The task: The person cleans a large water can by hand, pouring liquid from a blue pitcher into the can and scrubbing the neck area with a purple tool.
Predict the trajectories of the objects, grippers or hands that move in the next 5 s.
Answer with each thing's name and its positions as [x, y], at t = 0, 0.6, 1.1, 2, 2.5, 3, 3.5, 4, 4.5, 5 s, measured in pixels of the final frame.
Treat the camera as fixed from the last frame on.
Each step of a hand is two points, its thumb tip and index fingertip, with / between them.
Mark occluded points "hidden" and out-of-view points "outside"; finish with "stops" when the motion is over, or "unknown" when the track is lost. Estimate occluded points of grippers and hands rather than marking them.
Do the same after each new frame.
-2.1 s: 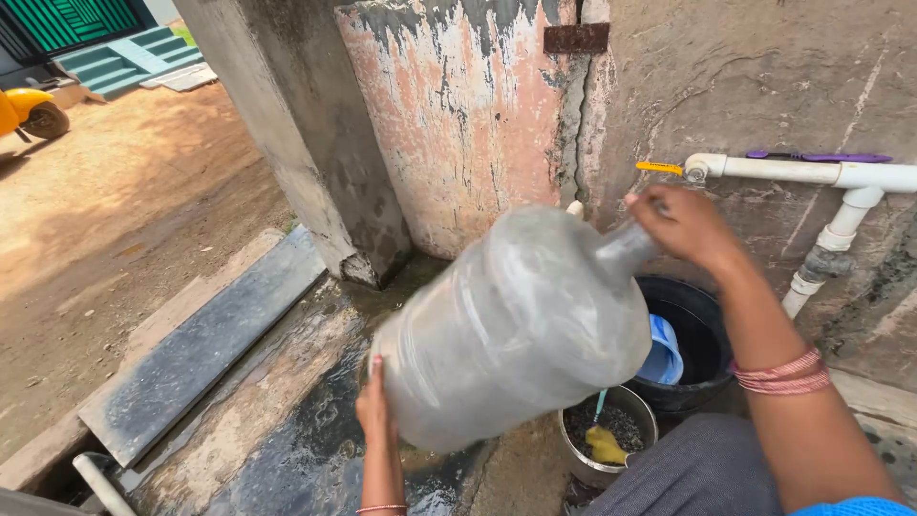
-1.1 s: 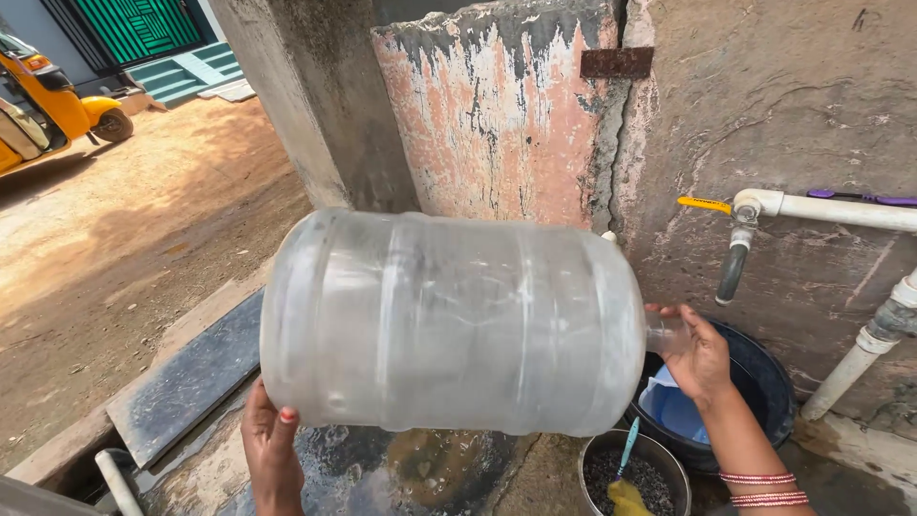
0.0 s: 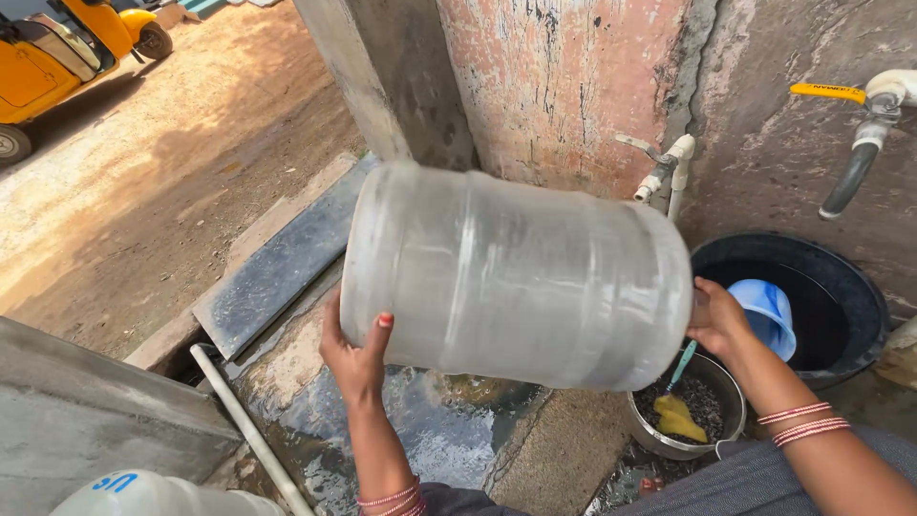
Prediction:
large clear plastic water can: [516, 280] [499, 242] [511, 379] [494, 357] [504, 301] [477, 243] [485, 338] [491, 354] [489, 263] [504, 375]
left hand: [389, 313]/[352, 286] [325, 378]/[264, 310] [403, 335]/[364, 363] [384, 322]/[347, 347] [403, 324]/[357, 303] [299, 408]/[237, 320] [381, 303]/[340, 313] [386, 307]/[344, 331] [332, 395]/[288, 317] [392, 323]/[354, 349]
right hand: [691, 276]/[674, 285] [744, 242]/[714, 235] [662, 323]/[654, 345] [665, 308]/[652, 318] [685, 297]/[671, 307] [747, 252]/[723, 246] [664, 346]/[656, 349] [670, 326]/[682, 340] [749, 279]/[722, 283] [662, 326]/[653, 343]

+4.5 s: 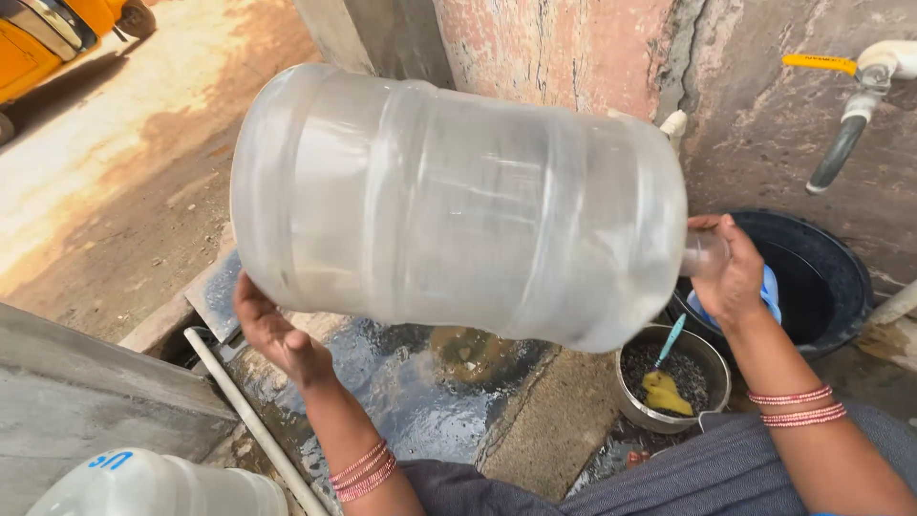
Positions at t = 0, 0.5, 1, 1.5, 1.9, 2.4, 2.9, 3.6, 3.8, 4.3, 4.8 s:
large clear plastic water can: [461, 212] [486, 329] [507, 206] [476, 197] [483, 248] [484, 181] [508, 308] [483, 277] [494, 312] [483, 214] [456, 238]
left hand: [300, 345]/[254, 271] [371, 281]/[335, 308] [382, 257]/[314, 217] [291, 273]/[279, 235] [348, 255]/[326, 253] [259, 303]/[273, 256] [392, 270]/[362, 302] [346, 259]/[325, 268] [362, 272]/[338, 302] [334, 270]/[267, 239] [255, 288]/[277, 266]
right hand: [725, 224]/[698, 229] [641, 277]/[633, 294] [688, 221]/[665, 218] [717, 192]/[697, 186] [664, 223]/[641, 242] [769, 189]/[720, 177] [662, 248]/[656, 283] [665, 243]/[652, 256] [657, 252]/[645, 270] [682, 230]/[660, 230] [688, 222]/[665, 223]

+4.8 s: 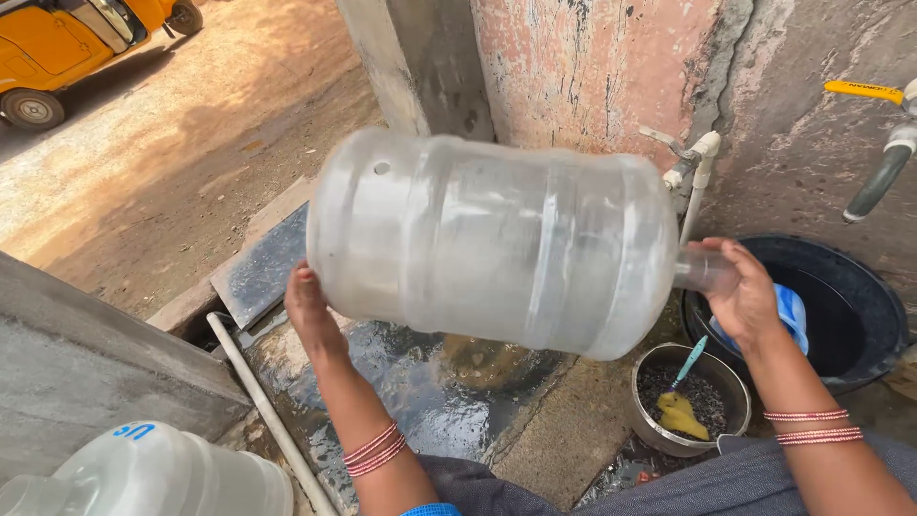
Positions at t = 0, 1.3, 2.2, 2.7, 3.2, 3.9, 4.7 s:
large clear plastic water can: [496, 244] [517, 282] [546, 331] [549, 238] [541, 302] [538, 342] [537, 323]
left hand: [303, 273]/[322, 257] [399, 252]/[371, 262] [433, 289]/[396, 312] [388, 307]/[340, 274] [417, 286]/[384, 299] [436, 290]/[396, 316] [430, 281]/[397, 303]
right hand: [734, 246]/[709, 246] [708, 249]/[693, 262] [707, 261]/[701, 273] [807, 228]/[780, 221] [723, 250]/[714, 254] [702, 304]/[689, 325] [709, 278]/[701, 297]

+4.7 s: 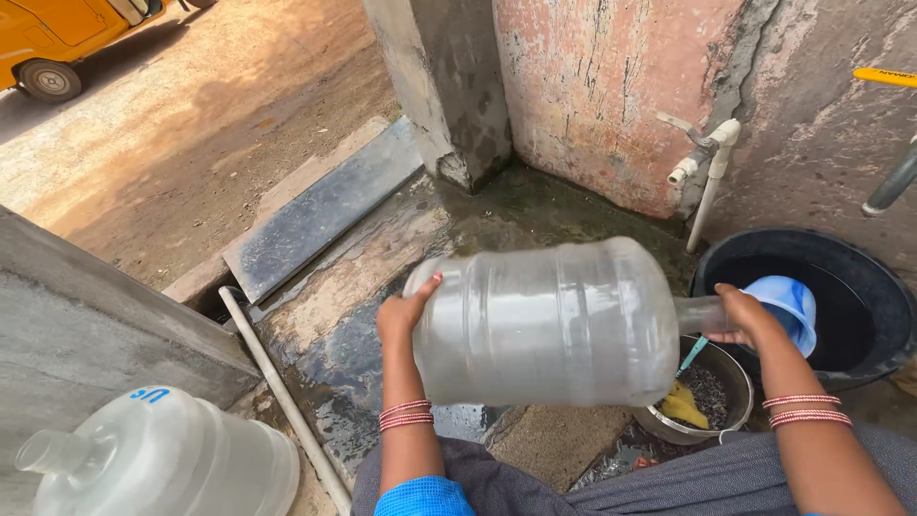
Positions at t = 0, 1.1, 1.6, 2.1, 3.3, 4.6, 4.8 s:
large clear plastic water can: [545, 324] [544, 269] [541, 274] [562, 197] [544, 271] [541, 303] [553, 279]
left hand: [440, 277]/[406, 299] [396, 270]/[392, 262] [405, 257]/[378, 260] [331, 298]/[342, 235] [422, 262]/[380, 249] [438, 251]/[396, 265] [444, 230]/[402, 224]
right hand: [718, 285]/[709, 303] [764, 239]/[742, 239] [735, 265]/[715, 277] [840, 242]/[812, 223] [755, 271]/[733, 275] [735, 293]/[712, 312] [757, 286]/[727, 296]

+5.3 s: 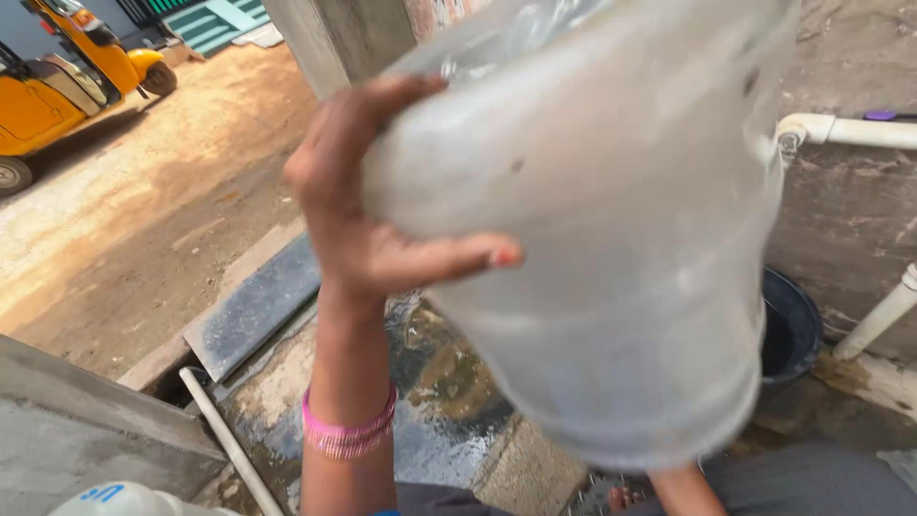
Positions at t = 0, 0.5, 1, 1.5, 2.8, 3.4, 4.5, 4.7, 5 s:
large clear plastic water can: [595, 229] [657, 201] [638, 199] [562, 200] [665, 173] [723, 225] [658, 209] [658, 195] [690, 145]
left hand: [513, 230]/[430, 87] [674, 204]/[573, 15] [668, 344]/[584, 280] [635, 322]/[600, 285] [580, 336]/[594, 316] [603, 347]/[617, 343] [603, 325]/[616, 319] [603, 327]/[613, 319] [612, 337]/[618, 330]
right hand: [643, 271]/[621, 272] [621, 282]/[606, 276] [646, 310]/[631, 300] [646, 331]/[634, 325] [604, 308]/[608, 297] [617, 324]/[617, 314] [642, 270]/[646, 251] [636, 268]/[646, 244] [633, 255]/[653, 223]

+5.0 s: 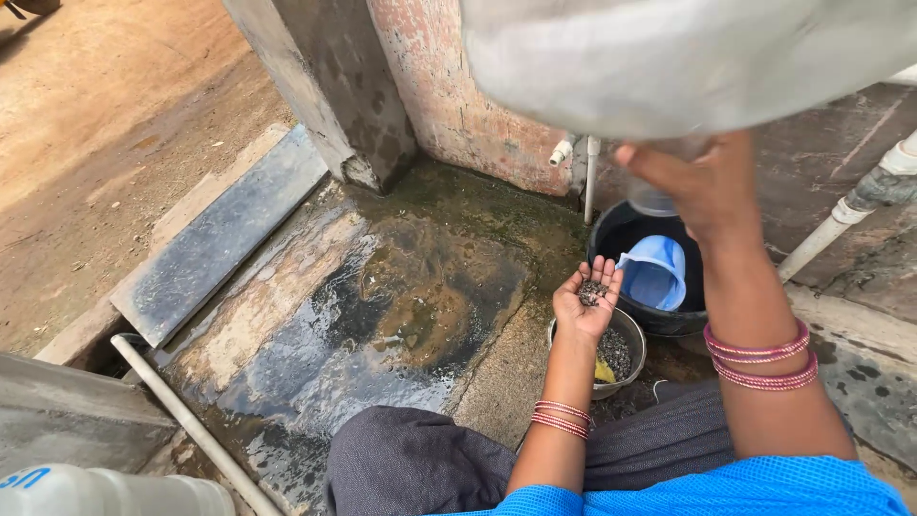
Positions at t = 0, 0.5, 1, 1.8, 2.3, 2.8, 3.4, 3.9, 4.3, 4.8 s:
large clear plastic water can: [681, 57] [720, 181] [706, 165] [685, 95] [639, 110] [687, 122] [678, 126] [635, 159] [550, 163] [435, 255]
left hand: [580, 271]/[586, 264] [572, 278]/[592, 266] [598, 298]/[601, 290] [571, 255]/[604, 236] [574, 272]/[597, 257] [559, 266]/[597, 259] [565, 276]/[584, 260] [566, 289]/[590, 282] [546, 292]/[571, 292] [430, 338]/[488, 306]
right hand: [610, 187]/[632, 151] [607, 259]/[624, 238] [607, 262]/[622, 243] [599, 226]/[613, 211] [587, 265]/[599, 256] [603, 252]/[616, 239] [595, 262]/[605, 253] [602, 278]/[610, 269] [599, 290]/[613, 262] [491, 250]/[481, 223]

